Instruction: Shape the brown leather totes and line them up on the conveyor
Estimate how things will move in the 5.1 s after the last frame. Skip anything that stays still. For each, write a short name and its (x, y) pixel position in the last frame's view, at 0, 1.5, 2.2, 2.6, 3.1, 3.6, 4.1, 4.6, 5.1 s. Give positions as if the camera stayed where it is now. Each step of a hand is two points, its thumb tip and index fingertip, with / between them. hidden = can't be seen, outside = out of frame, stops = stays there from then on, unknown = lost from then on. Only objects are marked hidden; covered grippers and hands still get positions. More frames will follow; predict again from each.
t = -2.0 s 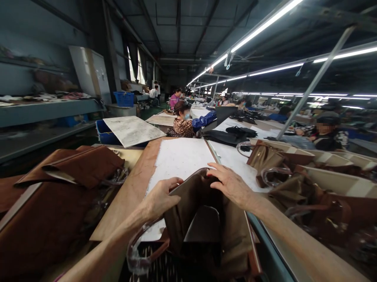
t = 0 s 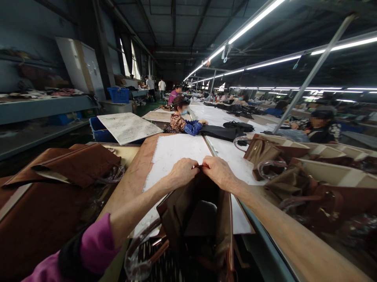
brown leather tote: (197, 219) (208, 221) (207, 221) (208, 222) (209, 223) (207, 221) (208, 221) (209, 224) (213, 223)
left hand: (196, 170)/(197, 173) (206, 172)/(209, 175) (205, 172)/(213, 167) (208, 171)/(214, 170) (210, 173)/(215, 175) (211, 173)/(215, 175) (217, 176)/(214, 177) (217, 173)/(213, 178) (195, 189)/(198, 188)
right hand: (205, 167)/(205, 171) (218, 177)/(216, 172) (217, 172)/(215, 172) (220, 172)/(217, 173) (221, 175)/(220, 179) (217, 175)/(220, 178) (219, 173)/(220, 178) (222, 173)/(222, 180) (223, 172)/(226, 180)

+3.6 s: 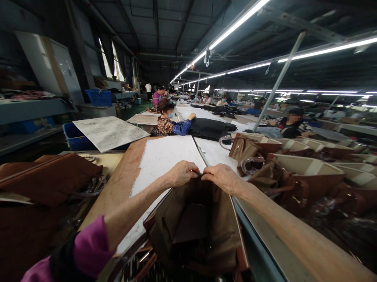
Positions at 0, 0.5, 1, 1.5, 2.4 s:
left hand: (196, 175)/(201, 177) (202, 178)/(200, 179) (202, 174)/(199, 180) (180, 194)/(184, 193) (153, 193)/(152, 200)
right hand: (202, 177)/(206, 179) (204, 174)/(206, 179) (207, 174)/(207, 181) (208, 173)/(211, 181) (212, 174)/(219, 183)

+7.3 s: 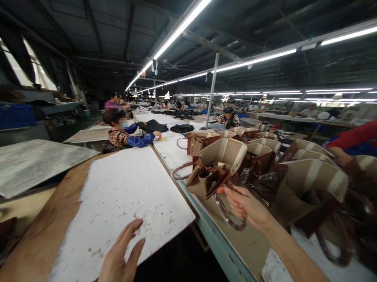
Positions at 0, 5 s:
brown leather tote: (217, 168) (236, 163)
left hand: (147, 241)/(143, 224) (119, 262)/(115, 226)
right hand: (226, 191)/(221, 194) (167, 249)/(166, 254)

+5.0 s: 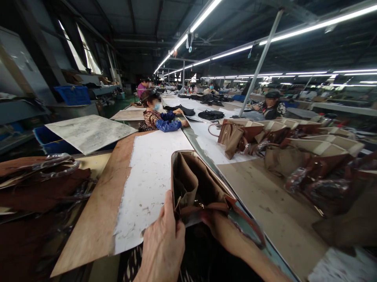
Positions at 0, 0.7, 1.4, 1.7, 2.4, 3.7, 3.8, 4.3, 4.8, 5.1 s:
left hand: (174, 221)/(167, 193) (193, 165)/(195, 157) (176, 161)/(188, 157) (175, 161)/(188, 155) (195, 160)/(194, 162) (195, 159)/(200, 156) stops
right hand: (209, 223)/(207, 227) (221, 193)/(217, 186) (226, 180)/(220, 180) (223, 184)/(217, 179) (228, 184)/(222, 181) (238, 176)/(234, 172) (238, 177)/(234, 170) (237, 177)/(235, 171) (237, 171)/(233, 170) (228, 168)/(230, 170)

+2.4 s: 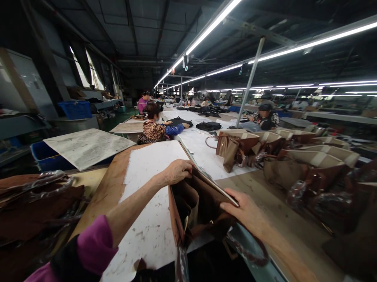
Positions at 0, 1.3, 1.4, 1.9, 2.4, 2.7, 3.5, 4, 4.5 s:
left hand: (191, 176)/(190, 178) (191, 175)/(196, 171) stops
right hand: (225, 203)/(219, 199) (235, 193)/(231, 188) (235, 193)/(231, 186) (234, 194)/(231, 187) (233, 187)/(230, 186) (225, 184)/(227, 186) (200, 172)/(200, 175) (214, 180)/(216, 182) (231, 190)/(230, 185)

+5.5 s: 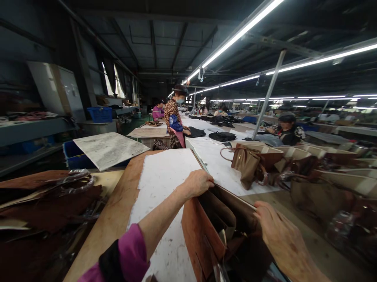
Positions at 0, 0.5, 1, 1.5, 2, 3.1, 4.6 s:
brown leather tote: (219, 229) (222, 235) (221, 235) (222, 232) (223, 225) (205, 225) (203, 220)
left hand: (212, 187)/(213, 186) (212, 187)/(214, 187) (211, 184)/(213, 185) (206, 180)/(211, 175) (196, 220)/(188, 201) (173, 207)/(177, 207) (182, 202)/(183, 200)
right hand: (258, 216)/(253, 213) (248, 205)/(248, 206) (217, 186)/(220, 189) (211, 184)/(210, 184) (225, 183)/(223, 184) (238, 197)/(243, 202) (216, 187)/(216, 194)

